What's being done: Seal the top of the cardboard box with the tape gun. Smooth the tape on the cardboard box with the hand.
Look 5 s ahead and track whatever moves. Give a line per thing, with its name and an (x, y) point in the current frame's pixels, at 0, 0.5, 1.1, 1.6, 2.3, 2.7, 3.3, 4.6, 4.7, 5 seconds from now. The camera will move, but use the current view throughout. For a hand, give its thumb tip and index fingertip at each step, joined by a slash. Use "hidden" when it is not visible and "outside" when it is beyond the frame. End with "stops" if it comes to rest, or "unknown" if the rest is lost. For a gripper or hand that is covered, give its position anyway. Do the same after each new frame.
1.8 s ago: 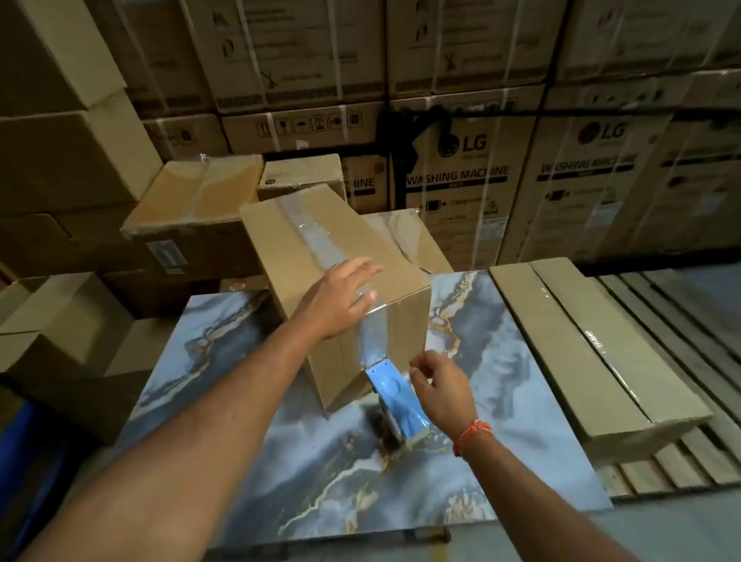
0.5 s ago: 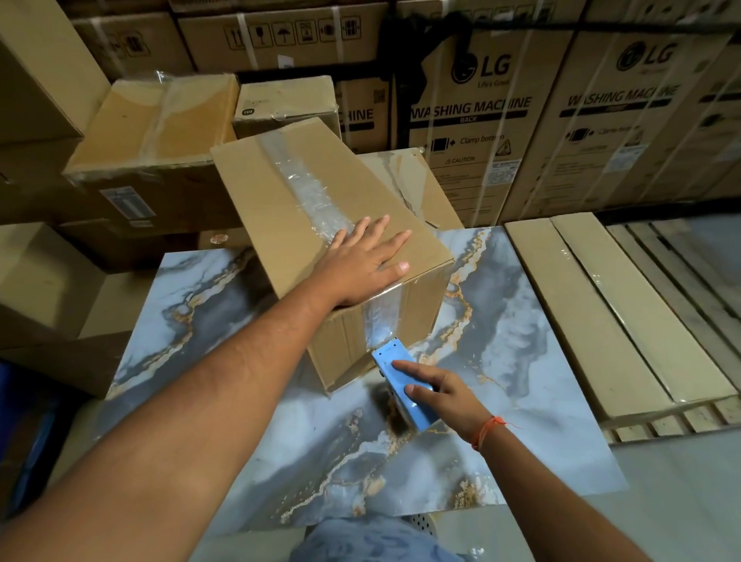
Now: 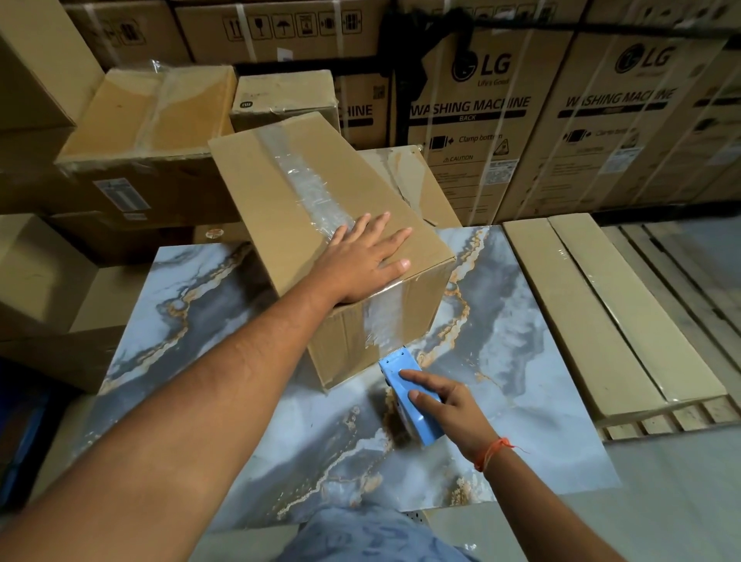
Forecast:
blue tape gun with clear tape: (411, 400) (412, 393) (409, 394) (413, 400) (412, 395) (412, 393) (479, 385) (497, 390) stops
left hand: (404, 259)/(407, 224) (404, 259)/(407, 225) (405, 260)/(407, 225) (405, 260)/(407, 225) (405, 260)/(407, 224) (404, 259)/(408, 224) (404, 259)/(407, 225) (387, 258)/(396, 220) stops
right hand: (411, 395)/(403, 376) (406, 381)/(398, 366) (403, 373)/(394, 363) (408, 381)/(399, 371) (403, 360)/(397, 361) (398, 354)/(393, 369) (464, 400)/(450, 373) (383, 364)/(419, 328) (365, 345)/(410, 312) (346, 322)/(389, 306)

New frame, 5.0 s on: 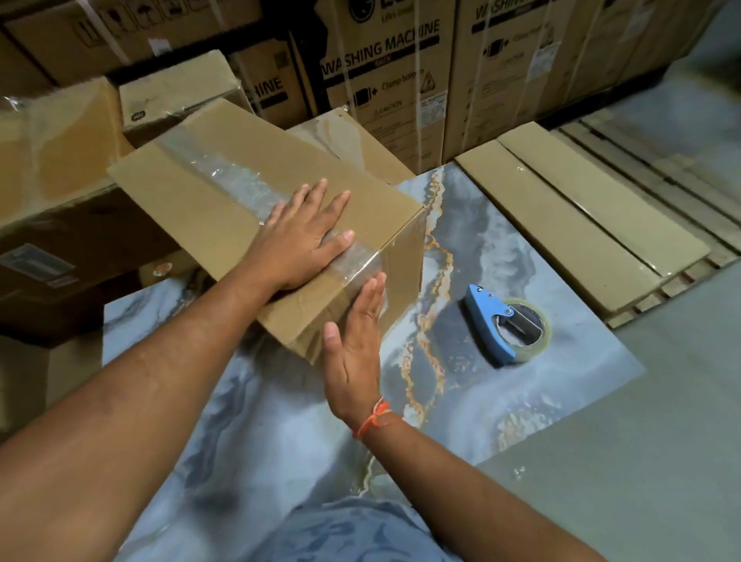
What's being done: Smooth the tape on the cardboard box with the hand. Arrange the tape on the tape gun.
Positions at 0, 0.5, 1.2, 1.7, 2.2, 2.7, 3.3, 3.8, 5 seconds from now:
blue tape gun with clear tape: (506, 327) (506, 327) (506, 327) (506, 327) (506, 327) (498, 317) (489, 330) (490, 330) (434, 321)
plain cardboard box with clear tape seam: (284, 229) (284, 229) (284, 229) (271, 241) (212, 273) (214, 280) stops
left hand: (348, 231)/(344, 188) (347, 230)/(343, 187) (344, 233)/(339, 189) (336, 234)/(330, 190) (256, 281)/(263, 235) (448, 329)/(452, 311) (499, 332)/(487, 326) (502, 330)/(496, 308) (454, 342)/(477, 322)
right hand: (335, 316)/(374, 282) (333, 313)/(375, 284) (383, 268)/(415, 247) (388, 230)/(424, 196) (317, 288)/(336, 248) (487, 333)/(476, 320) (528, 316)/(501, 308) (526, 314)/(505, 306) (495, 303)/(479, 288)

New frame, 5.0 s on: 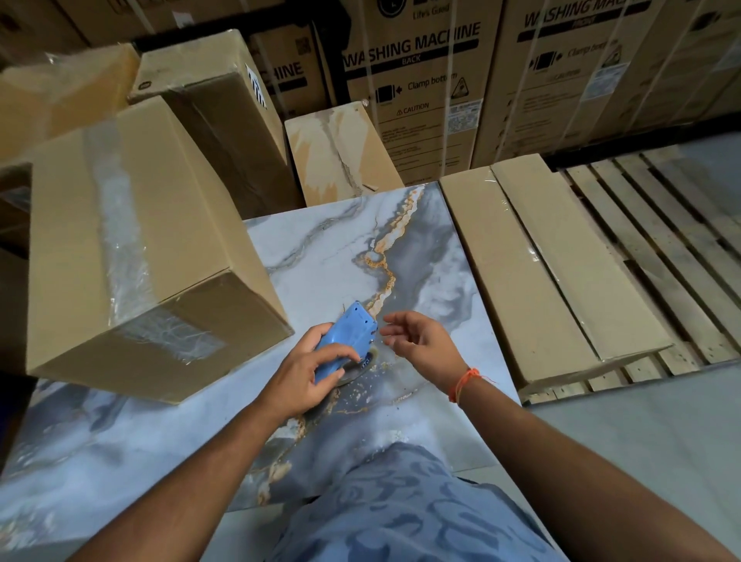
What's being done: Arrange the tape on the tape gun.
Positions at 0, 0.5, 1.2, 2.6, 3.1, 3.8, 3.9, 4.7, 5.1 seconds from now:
blue tape gun with clear tape: (345, 343) (330, 343) (332, 341) (332, 341) (324, 340) (314, 346) (316, 342) (329, 350) (343, 354)
left hand: (339, 371)/(359, 358) (333, 372)/(339, 362) (330, 370)/(342, 360) (325, 375)/(352, 361) (316, 375)/(340, 369) (304, 382)/(323, 375) (307, 379)/(325, 371) (311, 386)/(334, 380) (319, 381)/(347, 382)
right hand: (394, 343)/(385, 323) (367, 349)/(341, 331) (363, 320)/(364, 324) (366, 325)/(356, 323) (362, 324)/(359, 323) (396, 314)/(392, 310) (401, 314)/(396, 311) (422, 324)/(416, 320) (439, 319)/(433, 315)

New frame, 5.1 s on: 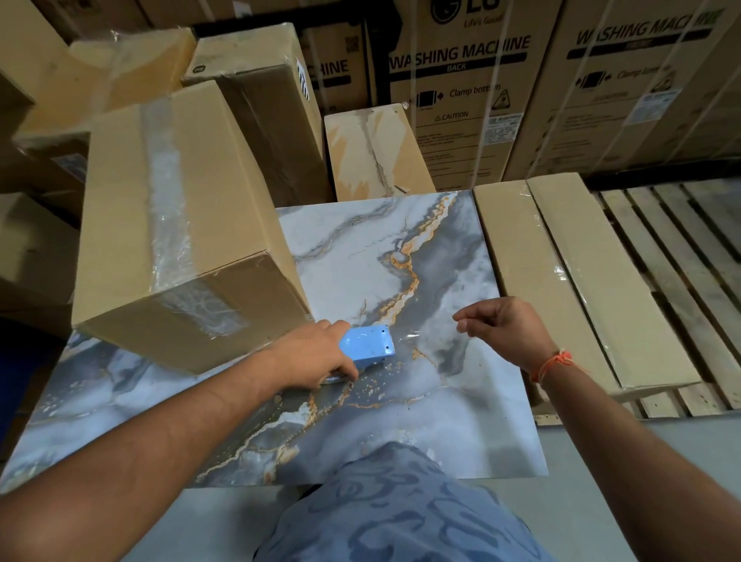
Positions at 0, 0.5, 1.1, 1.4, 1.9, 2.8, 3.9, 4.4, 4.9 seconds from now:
blue tape gun with clear tape: (362, 348) (401, 353) (394, 355) (388, 355) stops
left hand: (337, 371)/(363, 375) (401, 365)/(419, 334) (409, 341)/(420, 316) (411, 336)/(419, 325) (431, 328)/(446, 311) (442, 319)/(443, 319) (429, 327)/(442, 319) (430, 329)/(440, 324) (426, 329)/(437, 327)
right hand: (462, 324)/(457, 320) (481, 332)/(477, 313) (485, 329)/(477, 299) (479, 329)/(474, 303) (458, 335)/(457, 311) (444, 344)/(468, 337) (452, 344)/(463, 344) (445, 345)/(452, 343) (437, 347)/(443, 340)

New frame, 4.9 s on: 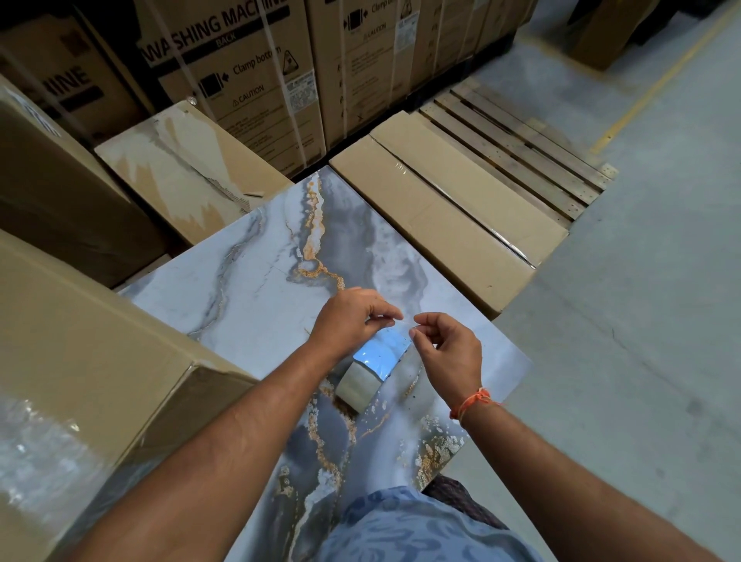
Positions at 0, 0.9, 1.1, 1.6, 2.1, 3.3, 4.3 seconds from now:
left hand: (392, 321)/(401, 313) (389, 305)/(394, 297) (393, 335)/(398, 305) (400, 317)/(403, 315) (394, 321)/(396, 320) (383, 339)/(390, 333) (379, 341)/(387, 341)
right hand: (413, 330)/(415, 321) (419, 328)/(417, 324) (427, 322)/(429, 319) (422, 325)/(426, 319) (409, 334)/(410, 331) (401, 350)/(393, 348) (418, 350)/(410, 341)

